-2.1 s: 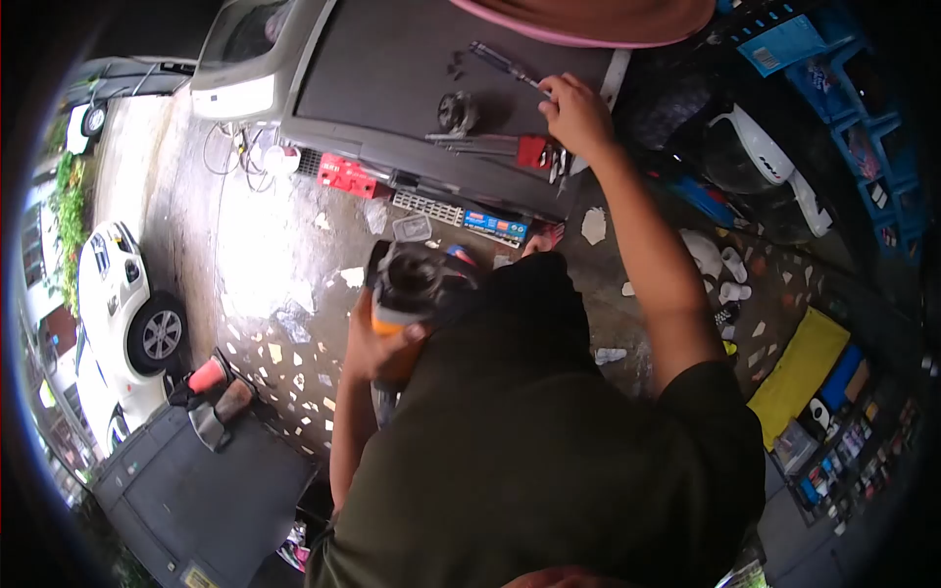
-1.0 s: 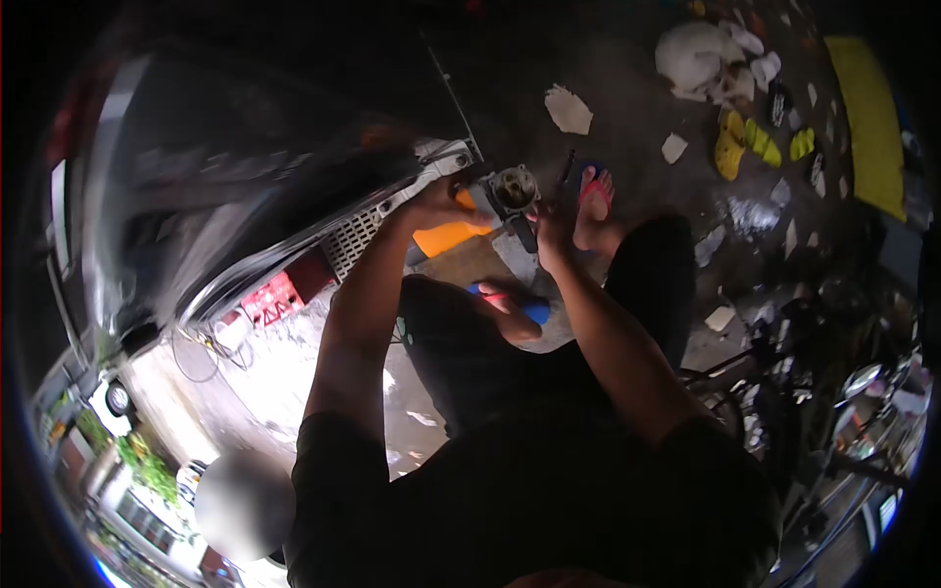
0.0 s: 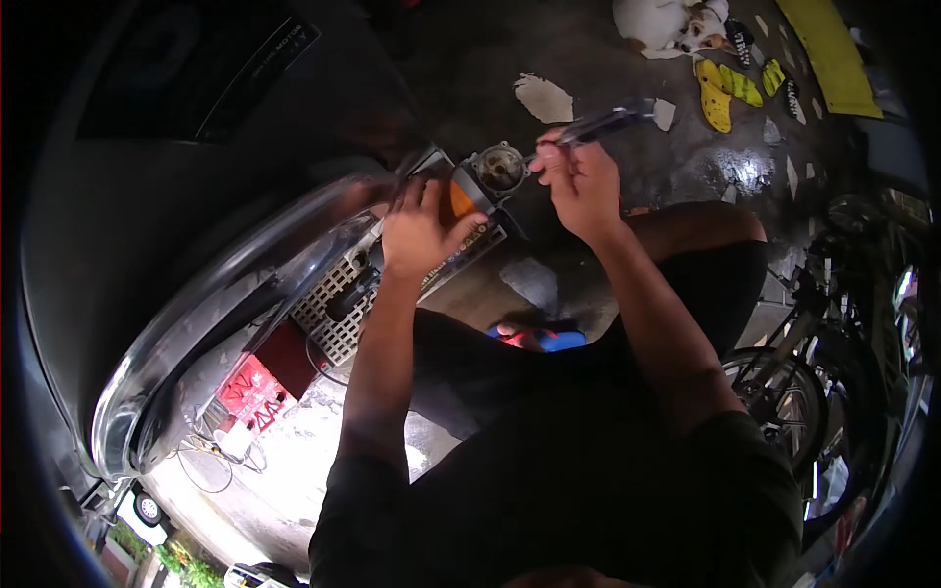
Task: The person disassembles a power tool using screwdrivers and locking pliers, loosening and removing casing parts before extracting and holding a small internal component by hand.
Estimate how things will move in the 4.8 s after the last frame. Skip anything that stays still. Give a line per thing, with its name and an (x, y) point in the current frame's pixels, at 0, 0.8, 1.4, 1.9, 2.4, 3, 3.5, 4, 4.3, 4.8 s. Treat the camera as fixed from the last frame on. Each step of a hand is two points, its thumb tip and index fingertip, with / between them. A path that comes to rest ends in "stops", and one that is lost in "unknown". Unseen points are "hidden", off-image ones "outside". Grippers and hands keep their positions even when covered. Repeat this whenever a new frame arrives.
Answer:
orange and grey power tool: (453, 203) (412, 229) stops
clear-handled screwdriver: (585, 131) (525, 136) (488, 147) (456, 237) (458, 215) (450, 224) (468, 222) (463, 216) (463, 220) (445, 181)
red-handled locking pliers: hidden hidden hidden hidden hidden hidden hidden outside hidden (665, 25)
left hand: (482, 217)/(441, 177) (492, 164)/(499, 138) (497, 160)/(489, 163) (483, 187)/(482, 177) (492, 167)/(492, 159) (487, 180)/(485, 168) (495, 180)/(493, 163) (492, 175)/(492, 159) (493, 173)/(491, 158) (486, 169)/(484, 163)
right hand: (546, 148)/(543, 143) (511, 154)/(513, 145) (572, 122)/(557, 90) outside outside outside unknown

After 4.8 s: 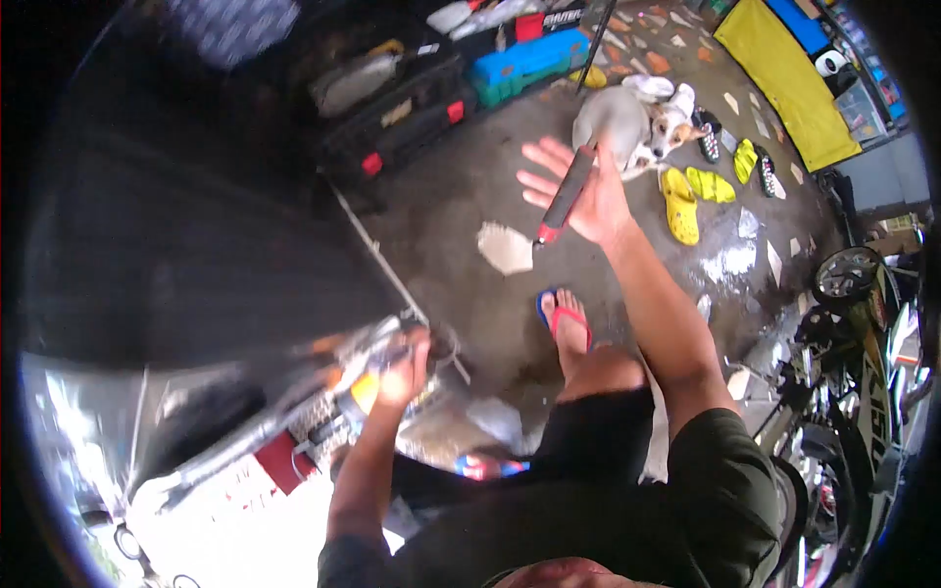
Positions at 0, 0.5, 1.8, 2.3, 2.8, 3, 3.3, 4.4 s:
clear-handled screwdriver: (390, 356) (390, 313) (417, 315) (411, 318) (401, 317) (400, 313) (413, 321) (377, 317)
red-handled locking pliers: (568, 193) (498, 339) (458, 364) (509, 451) (486, 421) (468, 402) (571, 483) (507, 305)
right hand: (590, 137)/(554, 141) (488, 360)/(478, 330) (458, 392)/(417, 339) (431, 418)/(418, 400) (457, 412)/(444, 384) (462, 403)/(446, 378) (476, 428)/(490, 398) (489, 347)/(503, 327)

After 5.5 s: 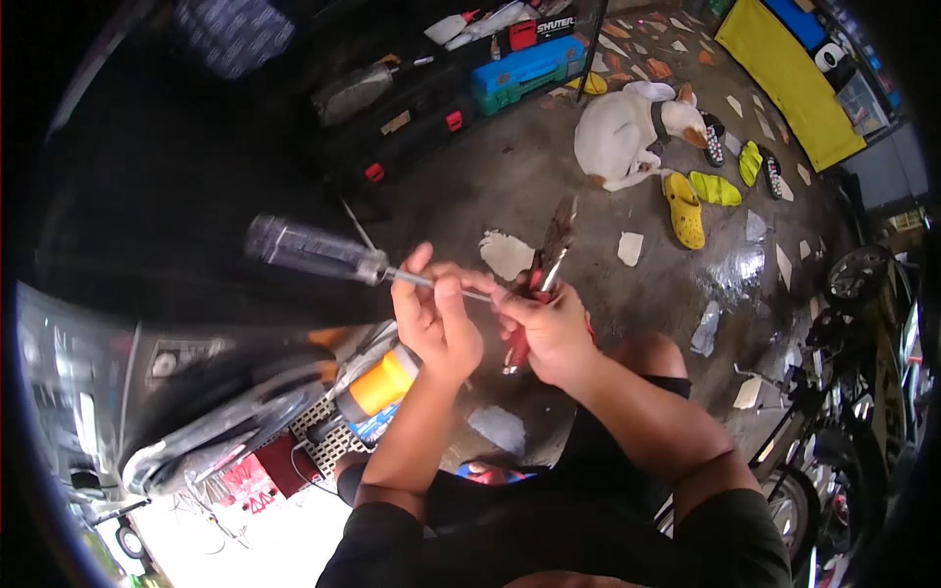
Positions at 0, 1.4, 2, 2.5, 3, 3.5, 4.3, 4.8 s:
red-handled locking pliers: (543, 279) (518, 272) (528, 230) (495, 275) (509, 349) (511, 353) (506, 354) (509, 344)
yellow-handled screwdriver: hidden hidden (484, 138) (489, 354) (352, 341) (366, 334) (380, 334) (385, 321)
left hand: (446, 281)/(424, 245) outside (462, 82)/(473, 79) (461, 334)/(461, 298) (376, 346)/(352, 315) (386, 345)/(367, 315) (395, 351)/(378, 309) (401, 342)/(407, 315)
right hand: (494, 291)/(515, 285) (505, 282)/(519, 291) (508, 241)/(508, 251) (477, 341)/(473, 317) (480, 347)/(483, 332) (488, 358)/(489, 344) (478, 367)/(485, 350) (482, 384)/(491, 358)

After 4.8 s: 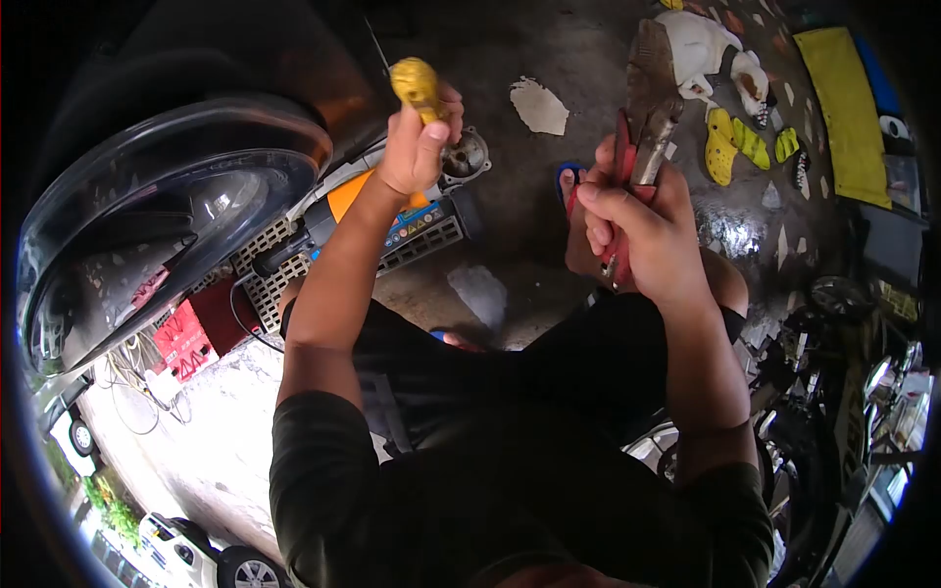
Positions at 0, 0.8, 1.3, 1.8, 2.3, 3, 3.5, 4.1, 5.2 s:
red-handled locking pliers: (640, 147) (622, 131) (616, 130) (606, 130) (540, 108) (665, 68) (642, 76) (561, 135) (496, 202)
yellow-handled screwdriver: (423, 97) (419, 91) (420, 90) (432, 93) (450, 99) (412, 97) (420, 97) (464, 106) (362, 152)
left hand: (444, 124)/(450, 102) (435, 111)/(439, 90) (437, 112)/(439, 92) (447, 117)/(449, 97) (463, 131)/(455, 111) (435, 115)/(437, 96) (440, 117)/(440, 95) (468, 131)/(456, 112) (395, 163)/(376, 127)
right hand: (584, 190)/(596, 163) (573, 195)/(593, 160) (568, 195)/(588, 160) (567, 192)/(591, 160) (609, 139)/(620, 103) (608, 111)/(630, 83) (584, 127)/(613, 100) (569, 194)/(601, 161) (464, 231)/(479, 216)

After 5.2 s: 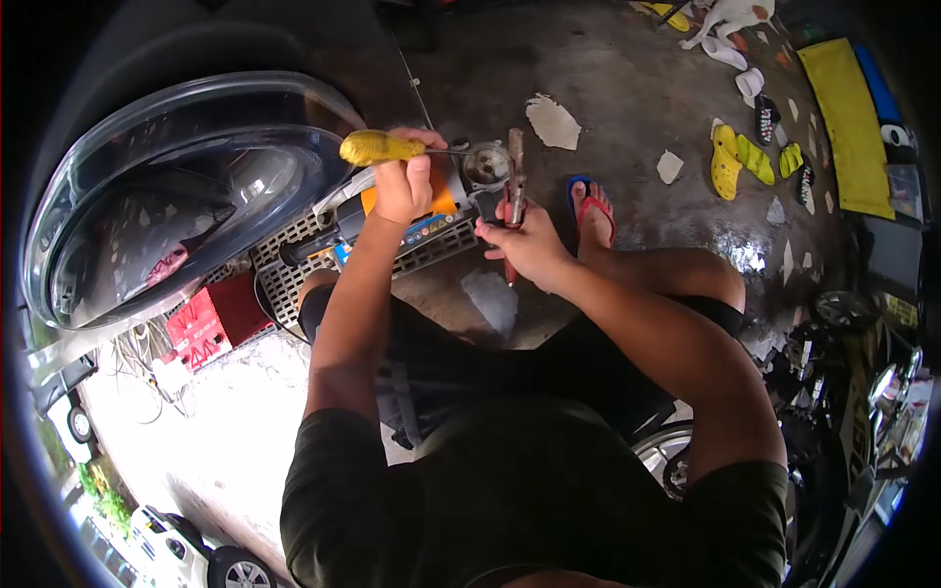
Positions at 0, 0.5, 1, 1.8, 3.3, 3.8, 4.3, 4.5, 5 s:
red-handled locking pliers: (515, 203) (507, 211) (513, 200) (510, 197) (506, 194) (508, 192) (508, 192) (521, 177) (621, 35)
yellow-handled screwdriver: (397, 147) (409, 128) (401, 162) (434, 126) (437, 92) (446, 90) (448, 90) (460, 94) (484, 106)
left hand: (427, 157)/(410, 126) (436, 136)/(422, 110) (444, 167)/(421, 131) (462, 138)/(440, 114) (459, 106)/(458, 89) (465, 104)/(464, 91) (473, 106)/(469, 92) (481, 111)/(469, 94) (492, 126)/(478, 104)
right hand: (484, 228)/(498, 215) (486, 238)/(499, 222) (487, 233)/(501, 219) (482, 228)/(496, 216) (480, 222)/(491, 210) (481, 223)/(498, 211) (482, 224)/(497, 214) (505, 199)/(528, 192) (633, 104)/(661, 30)

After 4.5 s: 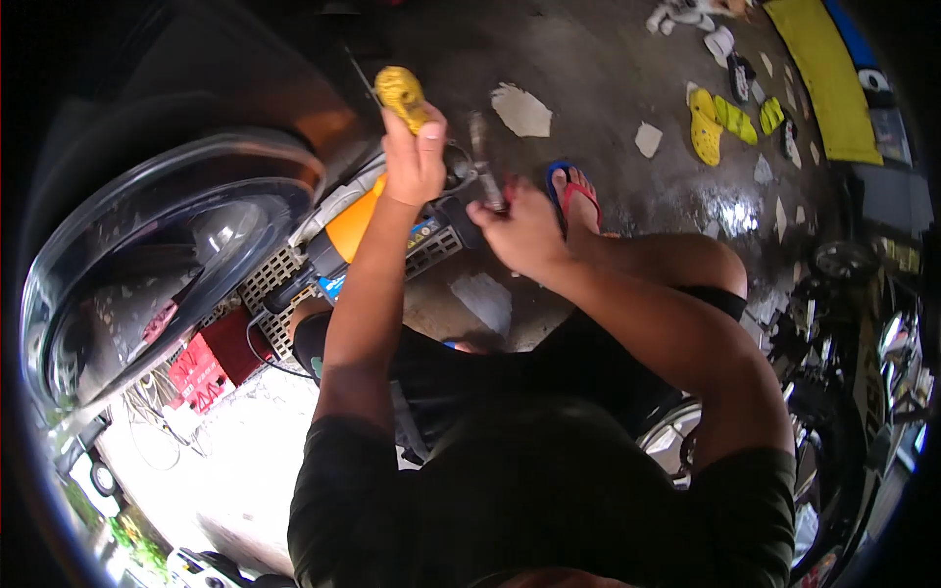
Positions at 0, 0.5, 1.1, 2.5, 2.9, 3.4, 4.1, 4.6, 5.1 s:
red-handled locking pliers: (490, 179) (561, 17) (803, 90) (630, 127) (621, 93) (526, 129) (619, 101) (607, 101) (599, 103)
yellow-handled screwdriver: (409, 106) (437, 113) (454, 121) (387, 114) (412, 116) (445, 126) (377, 128) (385, 119) (385, 121)
left hand: (433, 121)/(419, 103) (449, 133)/(431, 112) (458, 147)/(442, 121) (413, 125)/(411, 108) (431, 130)/(425, 113) (454, 148)/(430, 118) (407, 137)/(407, 121) (414, 132)/(409, 114) (412, 131)/(407, 114)
right hand: (476, 205)/(499, 194) (588, 100)/(610, 3) (676, 89)/outside (618, 109)/(597, 83) (589, 142)/(630, 41) (578, 163)/(592, 132) (584, 116)/(594, 115) (565, 132)/(582, 116) (557, 135)/(574, 117)

